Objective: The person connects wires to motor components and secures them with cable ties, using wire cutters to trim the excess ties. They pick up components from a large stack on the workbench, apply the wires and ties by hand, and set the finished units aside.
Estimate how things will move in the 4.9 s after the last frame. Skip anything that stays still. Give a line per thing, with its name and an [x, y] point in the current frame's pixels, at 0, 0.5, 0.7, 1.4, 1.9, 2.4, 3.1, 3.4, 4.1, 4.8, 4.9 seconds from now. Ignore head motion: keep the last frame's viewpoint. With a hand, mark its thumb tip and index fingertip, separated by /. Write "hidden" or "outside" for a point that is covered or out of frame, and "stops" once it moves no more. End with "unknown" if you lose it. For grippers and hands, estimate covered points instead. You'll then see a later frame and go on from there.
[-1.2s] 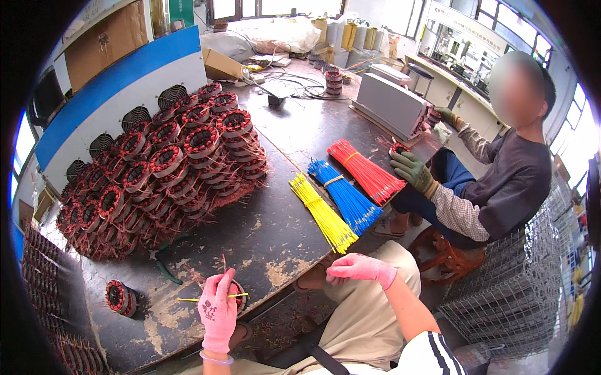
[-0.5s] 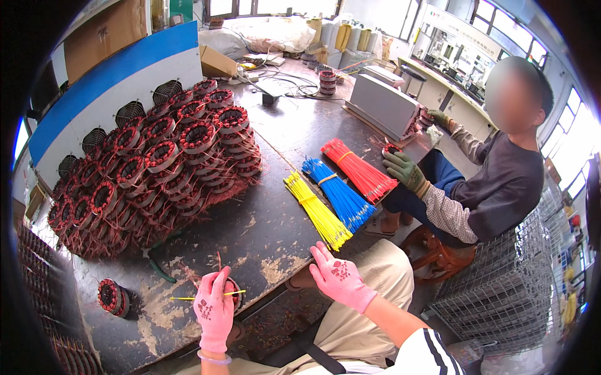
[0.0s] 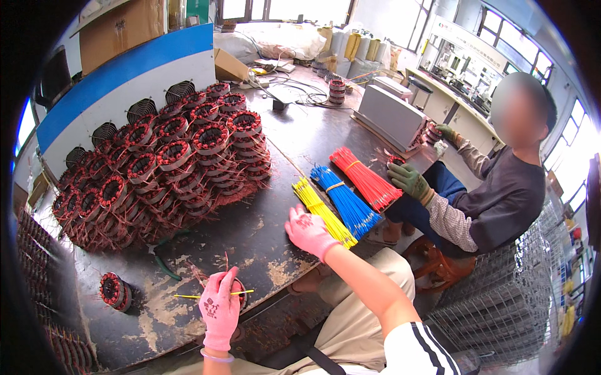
yellow lead wire: [214, 295] [215, 298] [215, 297] [196, 303] [198, 305] [199, 314] [200, 309] [200, 311] stops
motor stator with red copper windings: [231, 294] [232, 296] [230, 295] [221, 303] [218, 308] [219, 317] stops
left hand: [236, 286]/[235, 270] [238, 288]/[236, 273] [237, 287]/[234, 271] [213, 294]/[209, 277] [212, 291]/[209, 282] [216, 299]/[212, 288] [219, 294]/[215, 282] [219, 294]/[214, 283] [217, 295]/[211, 280] [217, 295]/[213, 286] [219, 297]/[215, 287]
right hand: [289, 226]/[292, 222] [267, 232]/[282, 205] [254, 217]/[271, 192] [247, 294]/[232, 280] [247, 302]/[247, 296] [252, 305]/[250, 300] [245, 297]/[242, 291] [256, 290]/[254, 284] [252, 314]/[249, 306] [234, 295]/[234, 293] [240, 294]/[238, 291]

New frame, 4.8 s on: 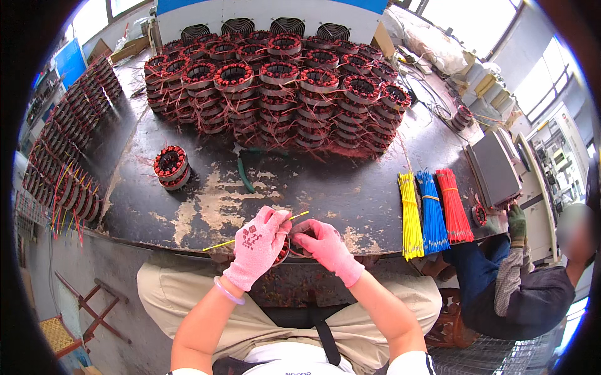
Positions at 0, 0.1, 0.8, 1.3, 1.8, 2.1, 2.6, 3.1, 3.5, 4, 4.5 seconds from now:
left hand: [283, 227]/[286, 216] [284, 229]/[287, 218] [290, 241]/[293, 233] [297, 242]/[297, 233] [297, 243]/[298, 237] [295, 245]/[299, 239] [297, 247]/[299, 240] [297, 245]/[300, 239] [296, 246]/[299, 240] [293, 246]/[296, 242] [291, 246]/[295, 240]
right hand: [296, 235]/[295, 234] [302, 237]/[301, 234] [309, 240]/[307, 232] [309, 235]/[307, 229] [309, 247]/[310, 226] [310, 248]/[306, 247] [310, 239]/[315, 232] [313, 248]/[310, 242] [309, 243]/[312, 239] [327, 245]/[334, 249] [305, 244]/[308, 243]

